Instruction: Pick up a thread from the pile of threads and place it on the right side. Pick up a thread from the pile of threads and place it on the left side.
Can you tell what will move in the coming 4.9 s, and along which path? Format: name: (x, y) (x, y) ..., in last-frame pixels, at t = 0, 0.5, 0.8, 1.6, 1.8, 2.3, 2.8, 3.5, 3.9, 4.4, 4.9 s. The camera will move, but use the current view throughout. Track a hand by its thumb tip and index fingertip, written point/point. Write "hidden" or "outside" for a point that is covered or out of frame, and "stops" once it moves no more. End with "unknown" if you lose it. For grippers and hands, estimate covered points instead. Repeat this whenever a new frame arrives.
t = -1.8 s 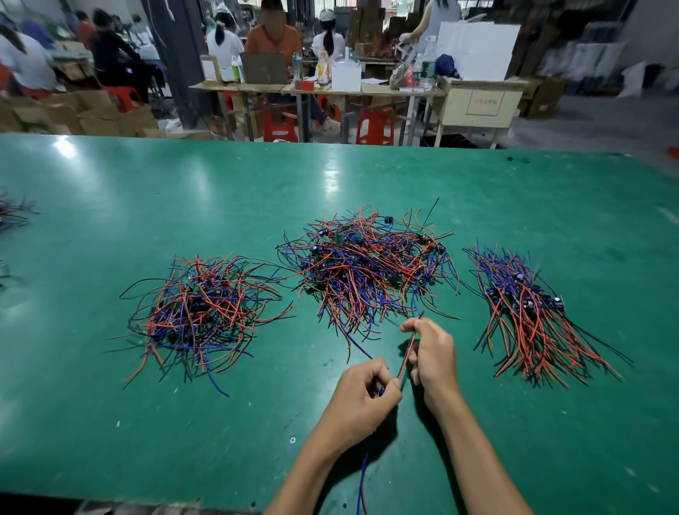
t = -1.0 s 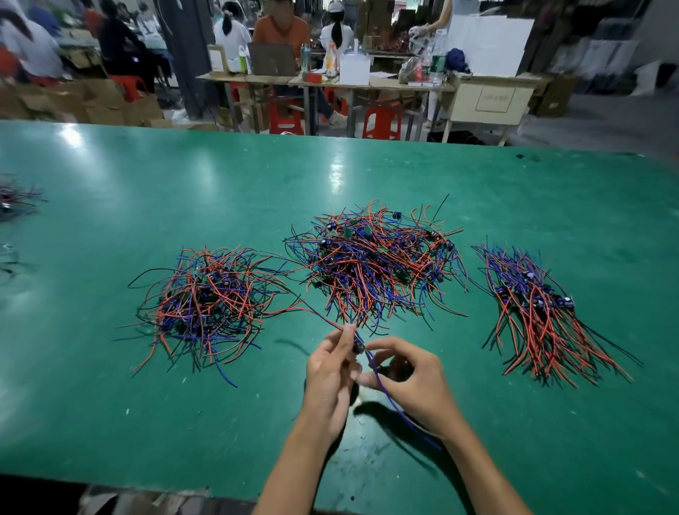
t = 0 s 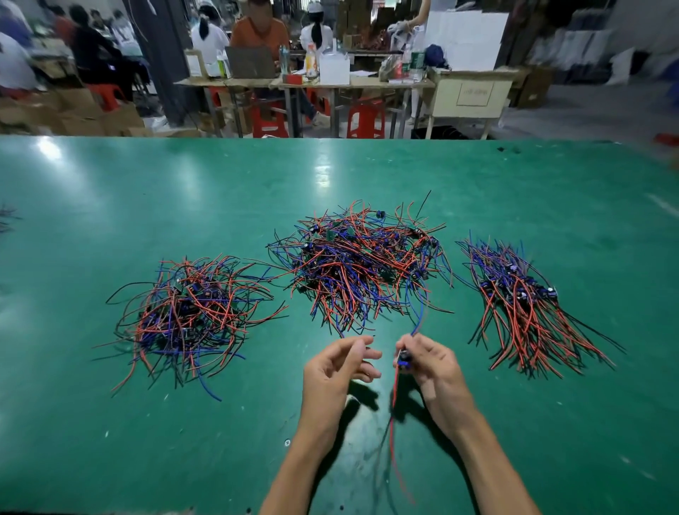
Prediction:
red, blue and black wire assembly with small module: (403, 360) (377, 381) (378, 387) (378, 384) (379, 383) (383, 360) (400, 351) (408, 349) (416, 350) (416, 349) (479, 302)
left hand: (363, 346)/(371, 342) (380, 363)/(389, 360) (381, 367)/(385, 378) (383, 360)/(391, 364) (381, 362)/(392, 364) (362, 367)/(365, 361) (364, 370)/(359, 363) (336, 354)/(332, 349) (334, 359)/(327, 350) (318, 366)/(327, 352) (325, 351)/(325, 349)
right hand: (400, 340)/(392, 350) (384, 342)/(367, 342) (382, 350)/(367, 359) (404, 321)/(381, 329) (385, 340)/(372, 351) (404, 330)/(389, 332) (421, 323)/(403, 324) (439, 323)/(420, 323) (448, 323)/(430, 328) (447, 324)/(431, 330) (486, 262)/(463, 266)

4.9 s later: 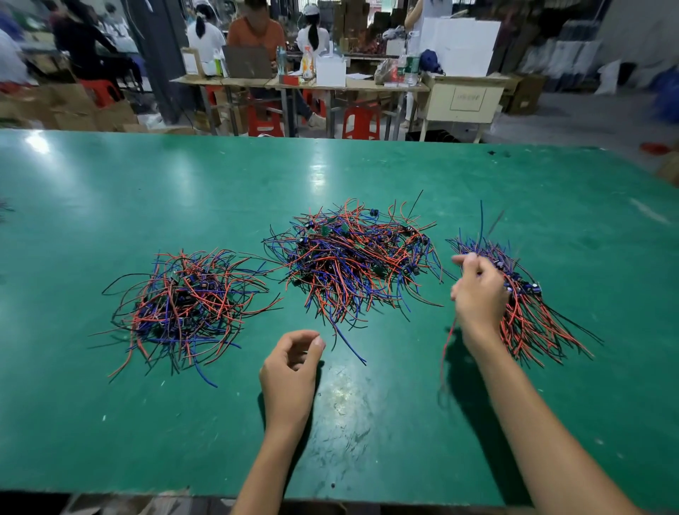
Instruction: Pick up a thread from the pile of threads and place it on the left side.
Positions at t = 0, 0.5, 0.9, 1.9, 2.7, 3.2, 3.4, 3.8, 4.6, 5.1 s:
red, blue and black wire assembly with small module: hidden hidden hidden (338, 365) (364, 340) (359, 353) (361, 352) (363, 354) (361, 360) (367, 372)
left hand: (319, 340)/(319, 337) (325, 343)/(324, 342) (325, 344)/(324, 340) (344, 328)/(340, 367) (365, 342)/(368, 350) (361, 346)/(365, 348) (360, 345)/(362, 347) (365, 347)/(363, 353) (364, 348)/(368, 352) (371, 357)/(373, 363)
right hand: (473, 256)/(452, 261) (440, 261)/(453, 270) (447, 275)/(444, 292) (359, 325)/(338, 342) (372, 327)/(368, 320) (370, 331)/(366, 319) (370, 333)/(371, 326) (363, 334)/(370, 336) (366, 337)/(355, 341) (392, 310)/(379, 313)

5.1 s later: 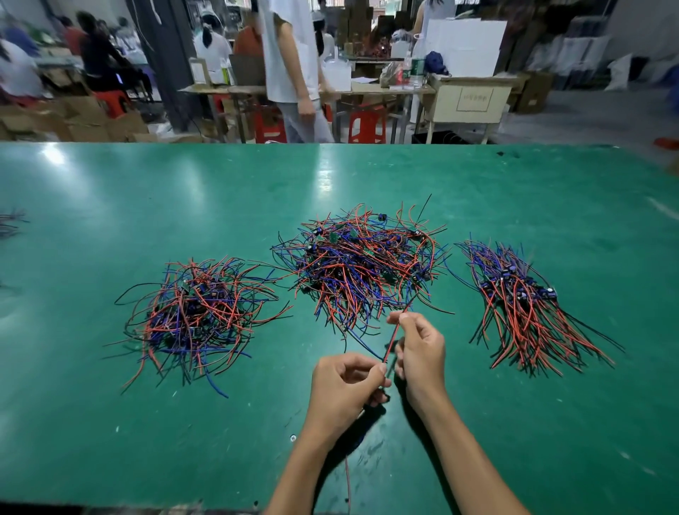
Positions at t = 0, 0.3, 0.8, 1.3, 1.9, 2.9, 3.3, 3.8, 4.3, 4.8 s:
red, blue and black wire assembly with small module: (379, 382) (380, 382) (347, 346) (360, 338) (368, 346) (396, 365) (396, 363) (392, 369) (385, 372) (388, 379)
left hand: (383, 366)/(384, 373) (383, 371)/(387, 378) (352, 332)/(359, 334) (351, 330)/(355, 340) (340, 339)/(346, 334) (389, 348)/(392, 338) (395, 354)/(402, 355) (396, 351)/(403, 360) (389, 353)/(393, 371) (394, 365)/(391, 375)
right hand: (403, 318)/(389, 321) (415, 312)/(399, 310) (348, 360)/(352, 363) (371, 338)/(374, 338) (394, 330)/(381, 337) (394, 330)/(388, 337) (401, 326)/(387, 333) (395, 332)/(386, 343) (390, 332)/(376, 340) (411, 313)/(395, 308)

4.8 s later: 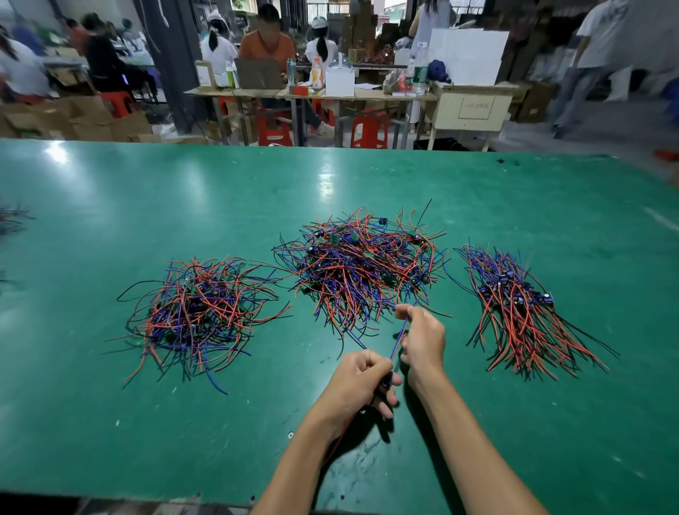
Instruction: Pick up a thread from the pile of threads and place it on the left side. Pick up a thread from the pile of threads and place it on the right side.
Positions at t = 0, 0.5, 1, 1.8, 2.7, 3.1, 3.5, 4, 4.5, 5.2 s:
red, blue and black wire assembly with small module: (386, 379) (381, 370) (397, 350) (404, 342) hidden hidden hidden hidden hidden hidden
red, blue and black wire assembly with small module: hidden hidden hidden hidden hidden hidden hidden (417, 284) (404, 312) (392, 354)
left hand: (392, 365)/(389, 375) (383, 351)/(396, 365) (374, 362)/(388, 369) (367, 350)/(366, 358) (340, 341)/(350, 352) (341, 342)/(350, 353) (343, 343)/(350, 354) (344, 344)/(352, 354) (382, 348)/(388, 344) (376, 350)/(378, 353)
right hand: (410, 315)/(395, 310) (380, 334)/(367, 344) (406, 322)/(393, 322) (418, 314)/(406, 315) (454, 280)/(461, 295) (493, 257)/(494, 263) (452, 290)/(454, 281) (413, 291)/(413, 278) (402, 317)/(407, 307) (397, 327)/(387, 332)

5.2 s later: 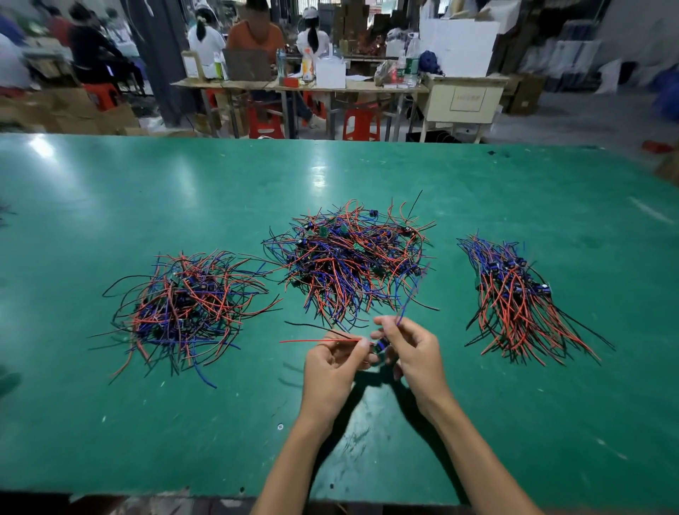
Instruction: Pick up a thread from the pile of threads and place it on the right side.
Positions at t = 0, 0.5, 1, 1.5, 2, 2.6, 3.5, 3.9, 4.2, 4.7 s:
red, blue and black wire assembly with small module: (381, 345) (374, 341) (348, 334) (368, 363) (369, 371) (367, 363) (363, 366) (329, 335) (336, 332) (387, 331)
left hand: (365, 341)/(367, 344) (347, 328)/(350, 331) (340, 326)/(357, 326) (371, 343)/(383, 349) (377, 350)/(388, 354) (371, 346)/(379, 356) (375, 353)/(380, 364) (323, 318)/(337, 318) (328, 322)/(331, 324) (367, 344)/(360, 345)
right hand: (386, 318)/(376, 323) (384, 330)/(380, 337) (357, 350)/(360, 325) (378, 329)/(367, 330) (376, 339)/(362, 339) (372, 338)/(361, 342) (409, 300)/(392, 302) (340, 356)/(344, 349) (352, 341)/(352, 343) (406, 315)/(394, 325)

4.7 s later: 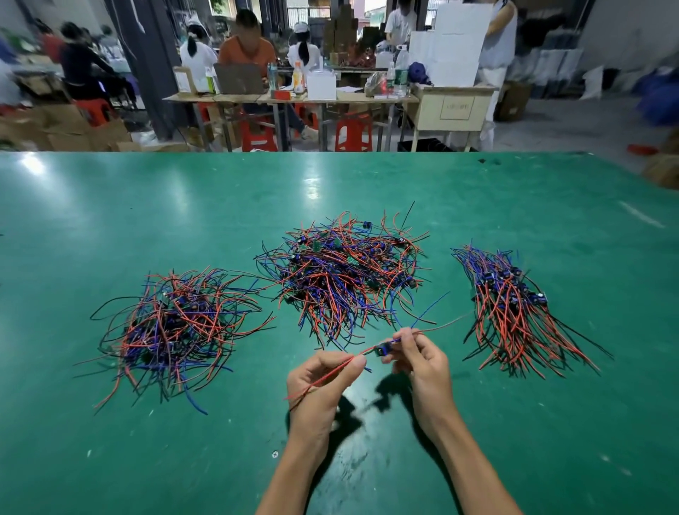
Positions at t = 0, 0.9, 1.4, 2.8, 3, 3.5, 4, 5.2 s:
red, blue and black wire assembly with small module: (383, 348) (365, 380) (355, 387) (353, 394) (355, 390) (388, 361) (419, 347) (498, 273)
left hand: (362, 363)/(355, 364) (377, 372)/(375, 351) (366, 365)/(370, 371) (368, 377)/(368, 385) (369, 370)/(372, 376) (362, 380)/(372, 388) (341, 368)/(348, 370) (316, 353)/(330, 361)
right hand: (401, 331)/(390, 342) (374, 348)/(363, 353) (368, 355)/(357, 354) (381, 343)/(367, 338) (374, 346)/(364, 351) (413, 330)/(400, 330) (450, 330)/(443, 319) (489, 236)/(491, 242)

